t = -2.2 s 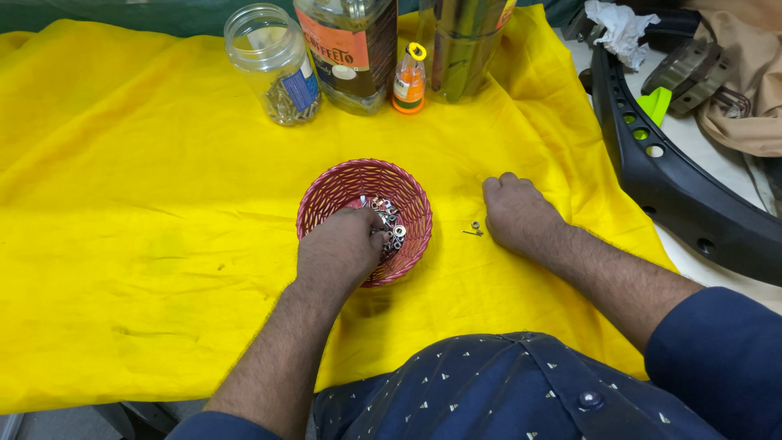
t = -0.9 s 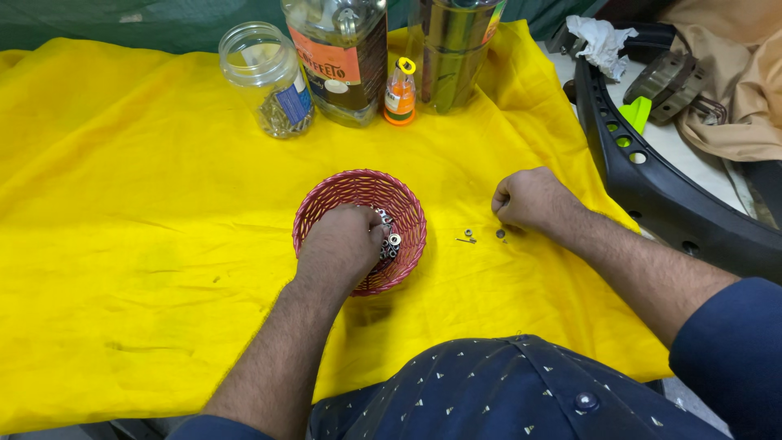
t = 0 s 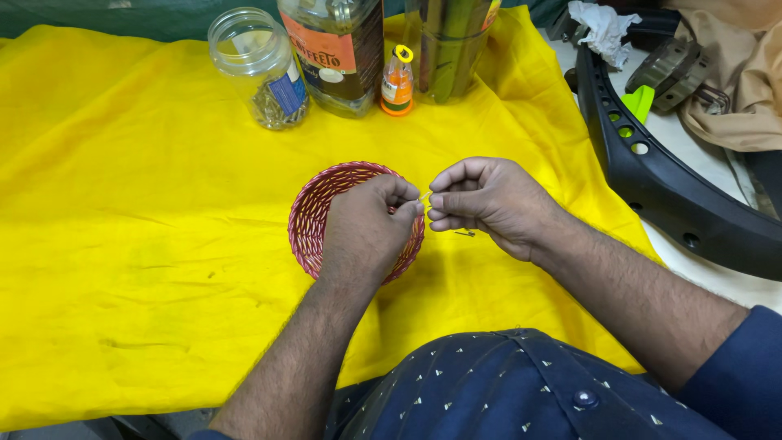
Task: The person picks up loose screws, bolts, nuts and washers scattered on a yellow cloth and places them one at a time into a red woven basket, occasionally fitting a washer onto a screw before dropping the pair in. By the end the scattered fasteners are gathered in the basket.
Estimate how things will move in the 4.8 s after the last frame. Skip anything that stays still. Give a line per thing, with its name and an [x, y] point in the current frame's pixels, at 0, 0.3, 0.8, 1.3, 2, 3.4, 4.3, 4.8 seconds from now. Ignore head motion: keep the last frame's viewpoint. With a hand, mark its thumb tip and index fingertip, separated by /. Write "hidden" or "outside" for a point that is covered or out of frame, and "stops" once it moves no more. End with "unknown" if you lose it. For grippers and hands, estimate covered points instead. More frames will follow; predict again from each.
left hand: [422, 207]/[413, 201] [351, 229]/[353, 223] [429, 234]/[421, 223] [424, 237]/[423, 230] [418, 214]/[415, 193] [433, 261]/[423, 194] stops
right hand: [441, 196]/[441, 187] [440, 204]/[440, 194] [436, 222]/[432, 195] [433, 230]/[429, 216] [427, 207]/[419, 206] [489, 255]/[466, 218] [500, 258]/[493, 246] [492, 245]/[491, 236]

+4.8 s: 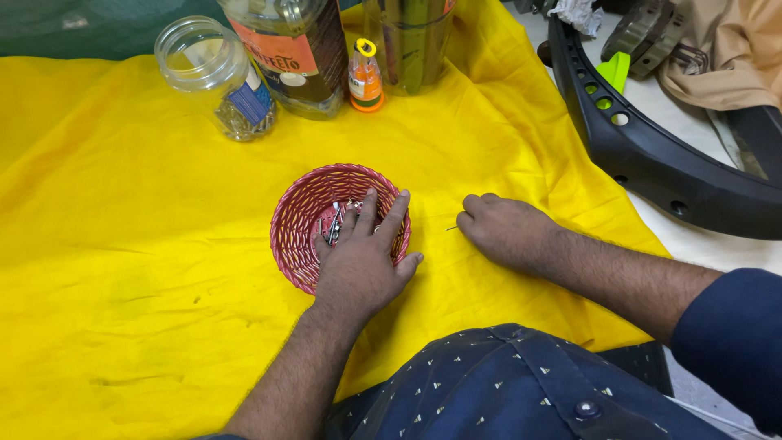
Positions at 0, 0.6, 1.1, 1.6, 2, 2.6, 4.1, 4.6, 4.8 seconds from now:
left hand: [417, 264]/[402, 195] [421, 267]/[401, 196] [428, 228]/[428, 191] [359, 233]/[352, 234] [366, 251]/[351, 241] [366, 251]/[350, 240] [347, 225]/[352, 221] [351, 246]/[338, 240] [352, 246]/[338, 240]
right hand: [480, 236]/[477, 226] [481, 226]/[477, 211] [432, 201]/[425, 199] [459, 219]/[447, 212] [468, 257]/[477, 218] [493, 225]/[478, 219] [444, 214]/[448, 206] [450, 236]/[459, 223] [451, 237]/[462, 224]

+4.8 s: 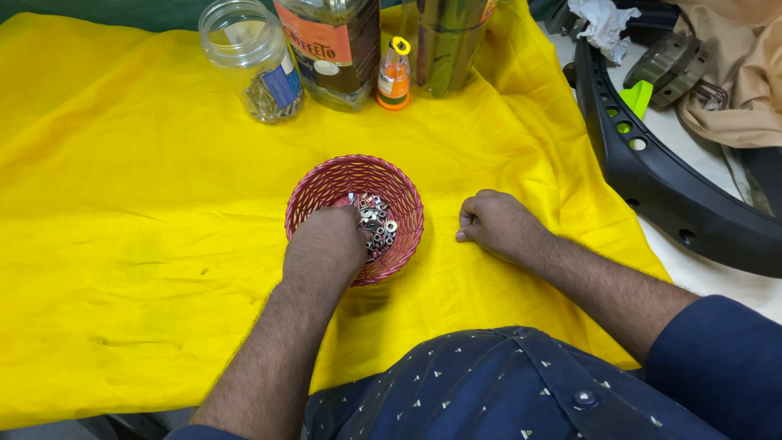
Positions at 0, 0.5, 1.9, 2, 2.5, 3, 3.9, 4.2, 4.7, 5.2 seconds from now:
left hand: [364, 236]/[351, 229] [378, 210]/[375, 201] [341, 229]/[345, 222] [346, 231]/[345, 221] [357, 236]/[347, 219] [374, 219]/[369, 201] [375, 217]/[368, 201] [376, 218]/[368, 203] [425, 192]/[427, 205] [395, 210]/[394, 219]
right hand: [460, 240]/[472, 229] [469, 204]/[480, 204] [510, 226]/[512, 205] [506, 236]/[508, 217] [505, 233]/[509, 222] [516, 229]/[513, 210] [517, 210]/[518, 202] [522, 216]/[520, 203] [454, 193]/[460, 184] [436, 219]/[425, 211]

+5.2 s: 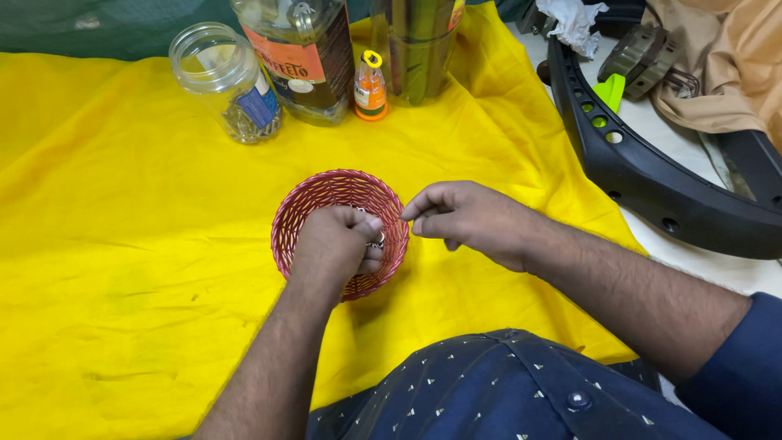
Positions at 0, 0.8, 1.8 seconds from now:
left hand: [379, 222]/[379, 231] [421, 227]/[417, 215] [357, 189]/[356, 237]
right hand: [419, 229]/[408, 222] [434, 210]/[416, 214] [499, 160]/[490, 211]

